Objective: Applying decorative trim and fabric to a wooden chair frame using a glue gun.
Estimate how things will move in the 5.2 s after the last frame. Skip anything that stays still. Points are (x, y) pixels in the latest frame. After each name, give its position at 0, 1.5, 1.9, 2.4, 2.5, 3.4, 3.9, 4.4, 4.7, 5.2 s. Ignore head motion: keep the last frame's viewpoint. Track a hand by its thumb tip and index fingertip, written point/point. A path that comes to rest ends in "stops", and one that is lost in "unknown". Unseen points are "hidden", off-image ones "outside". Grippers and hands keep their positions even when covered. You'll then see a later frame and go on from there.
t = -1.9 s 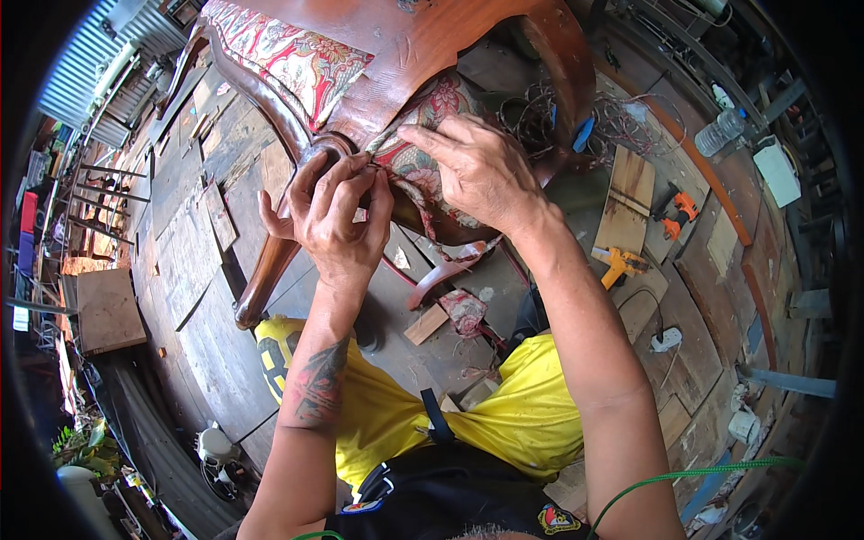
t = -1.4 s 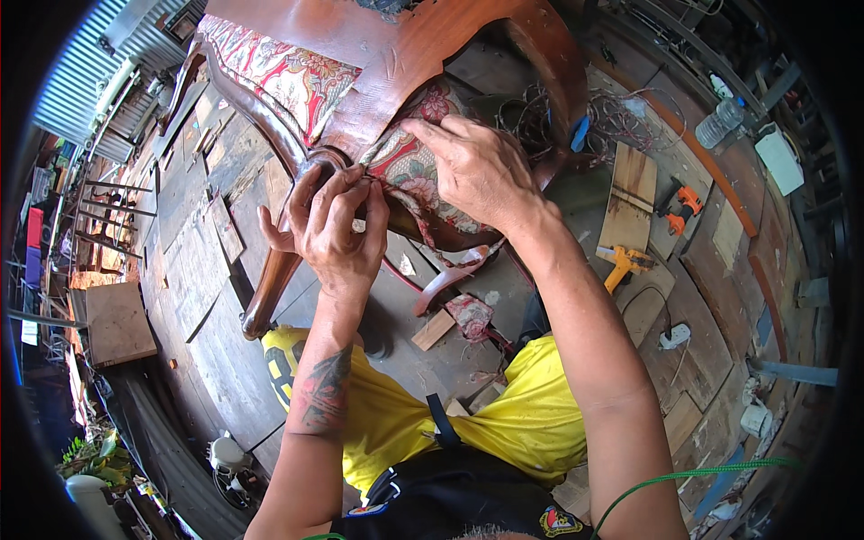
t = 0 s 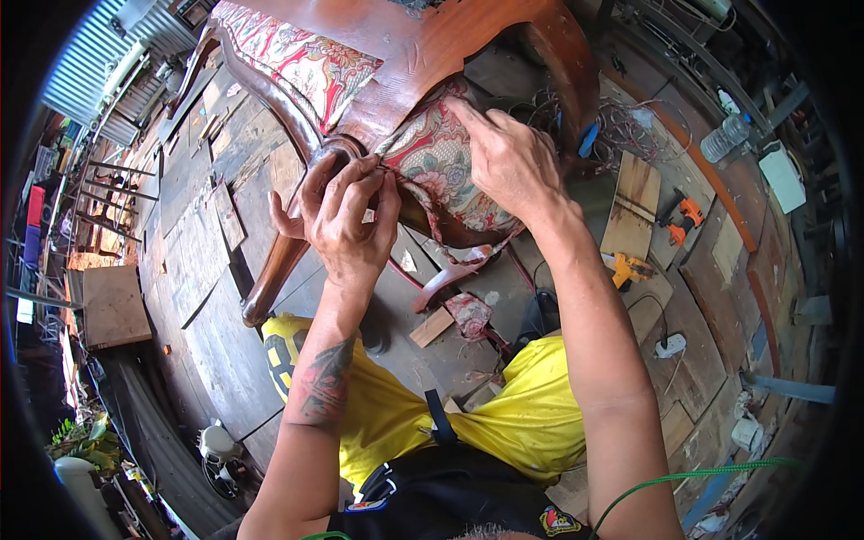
left hand: (385, 180)/(379, 176) (399, 180)/(391, 175) (403, 179)/(393, 172) (401, 177)/(392, 172) (400, 177)/(391, 173) (393, 174)/(356, 148) (395, 174)/(355, 143) (353, 177)/(332, 164) (330, 173)/(312, 160) (374, 160)/(320, 128)
right hand: (477, 135)/(452, 104) (425, 164)/(430, 161) (422, 158)/(433, 159) (423, 155)/(434, 156) (423, 158)/(434, 159) (404, 155)/(395, 146) (396, 153)/(394, 144) (399, 148)/(402, 146) (395, 150)/(397, 148) (400, 149)/(395, 145)

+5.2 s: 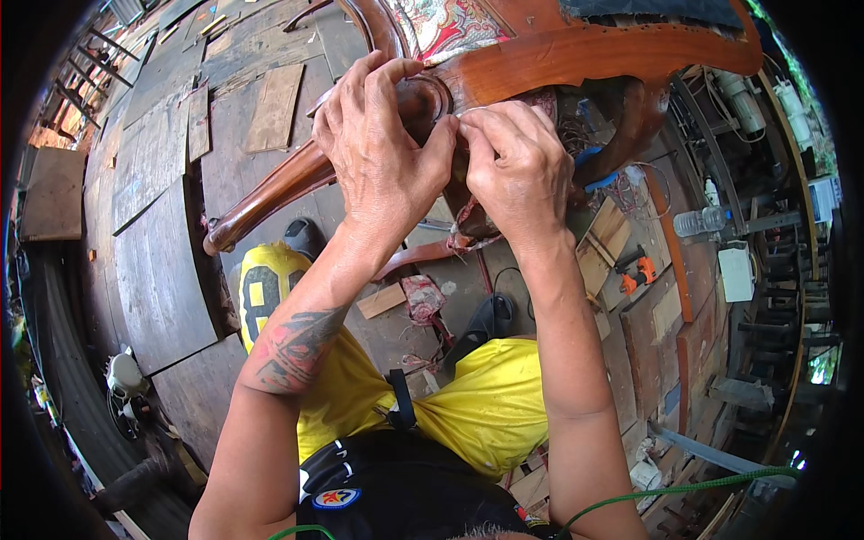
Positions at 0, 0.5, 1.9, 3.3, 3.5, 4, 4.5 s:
patterned fabric trim cord: (467, 209) (473, 198) (472, 200) (434, 237) (468, 215) (467, 197) (484, 210)
left hand: (442, 123)/(410, 64) (444, 119)/(419, 77) (446, 138)/(452, 123) (367, 105)/(357, 89) (427, 131)/(433, 116) (443, 119)/(446, 104) (447, 123)/(453, 112)
right hand: (477, 126)/(475, 120) (484, 133)/(486, 127) (529, 176)/(516, 174) (520, 303)/(524, 304) (549, 290)/(547, 292) (487, 169)/(488, 168) (479, 166)/(478, 162)

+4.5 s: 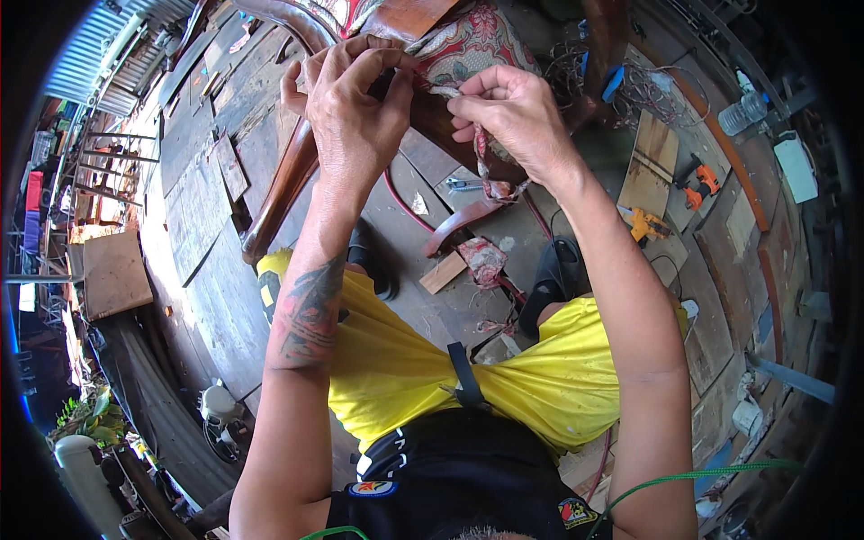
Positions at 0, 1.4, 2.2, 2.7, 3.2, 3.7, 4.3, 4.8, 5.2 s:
patterned fabric trim cord: (479, 142) (448, 102) (461, 99) (452, 98) (447, 97) (452, 104) (467, 126) (479, 156) (496, 130)
left hand: (405, 74)/(406, 62) (411, 105)/(424, 80) (411, 118)/(434, 82) (411, 118)/(431, 81) (404, 125)/(447, 93) (404, 124)/(446, 92) (441, 109)/(440, 89) stops
right hand: (455, 101)/(458, 99) (457, 112)/(459, 102) (471, 109)/(466, 94) (475, 120)/(464, 107) (471, 125)/(458, 106) (468, 119)/(471, 109) (470, 138)/(475, 126) (492, 162)/(457, 168) (511, 141)/(502, 137)

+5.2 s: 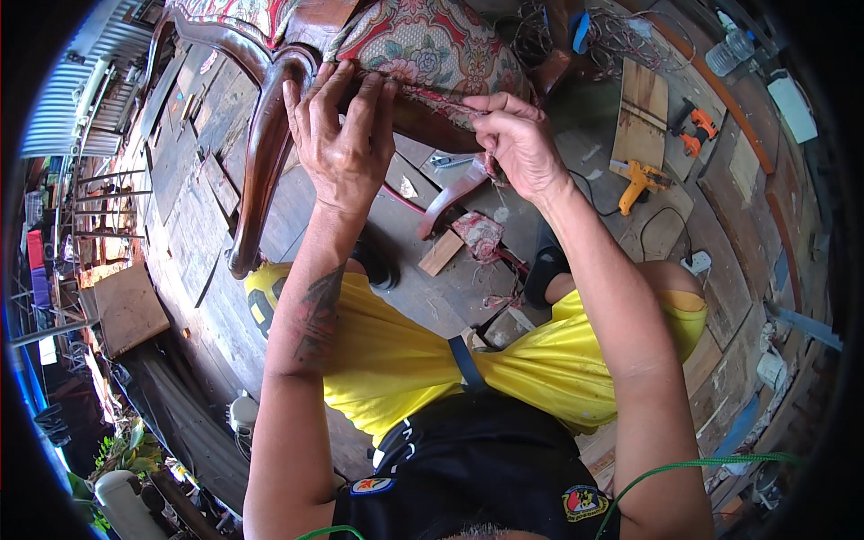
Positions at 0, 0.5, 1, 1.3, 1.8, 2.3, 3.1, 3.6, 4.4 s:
patterned fabric trim cord: (452, 103) (429, 114) (430, 100) (426, 99) (424, 98) (423, 99) (419, 98) (424, 105) (373, 108)
left hand: (388, 90)/(379, 73) (385, 91)/(376, 75) (383, 89)/(376, 73) (386, 91)/(377, 73) (405, 92)/(364, 67) (404, 93)/(348, 68) (360, 89)/(365, 70) (347, 101)/(365, 69) (357, 103)/(364, 71)
right hand: (473, 111)/(464, 107) (442, 124)/(439, 114) (458, 114)/(451, 100) (450, 119)/(439, 105) (445, 123)/(435, 107) (443, 126)/(434, 109) (444, 124)/(434, 106) (435, 111)/(430, 95) (384, 139)/(384, 114)

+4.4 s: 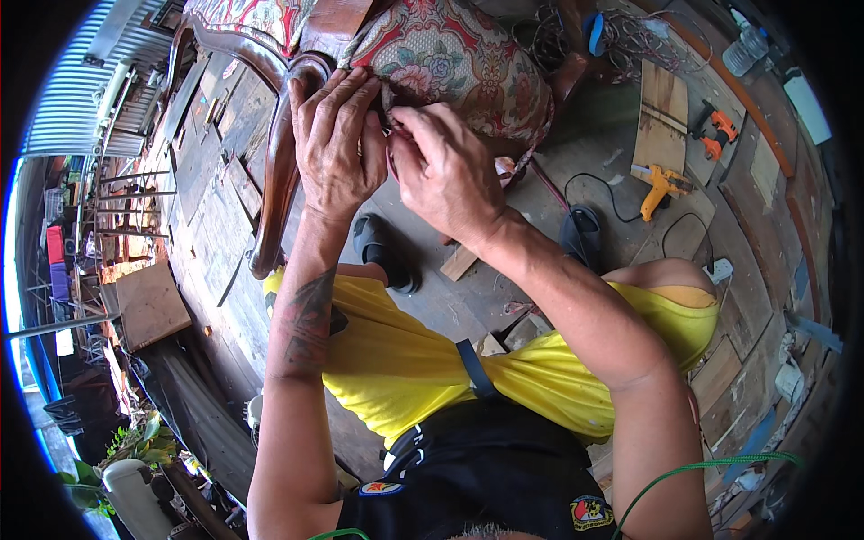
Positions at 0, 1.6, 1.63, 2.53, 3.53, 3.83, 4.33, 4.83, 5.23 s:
yellow hot glue gun: (663, 184) (663, 184) (663, 184) (706, 191) (543, 137) (525, 137) (519, 135) (508, 133) (509, 130)
patterned fabric trim cord: (387, 115) (436, 167) (442, 167) (434, 159) (415, 163) (420, 168) stops
left hand: (372, 109)/(377, 78) (323, 103)/(327, 88) (326, 102)/(328, 88) (370, 100)/(362, 85) (376, 95)/(369, 82) (379, 95)/(371, 85) stops
right hand: (399, 145)/(398, 120) (673, 290)/(668, 294) (672, 286)/(668, 292) (694, 184)/(691, 186) (503, 182)/(493, 182) (485, 182)/(479, 175) (480, 185)/(476, 179) (474, 170)/(473, 177) (483, 162)/(479, 179)

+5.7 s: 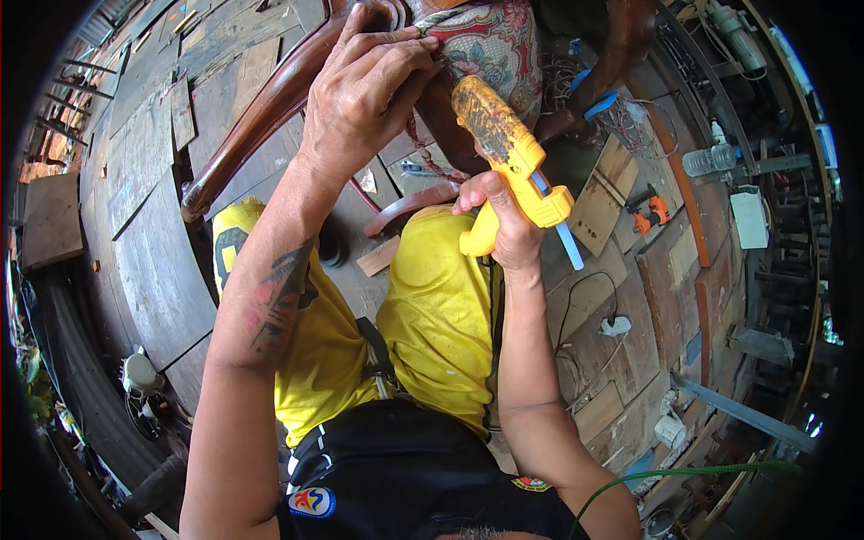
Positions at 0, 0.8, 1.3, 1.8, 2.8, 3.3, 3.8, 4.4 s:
right hand: (485, 175)/(477, 177) (487, 176)/(476, 150) (489, 176)/(477, 146) (491, 176)/(477, 147) (493, 181)/(480, 152) (488, 184)/(478, 157) stops

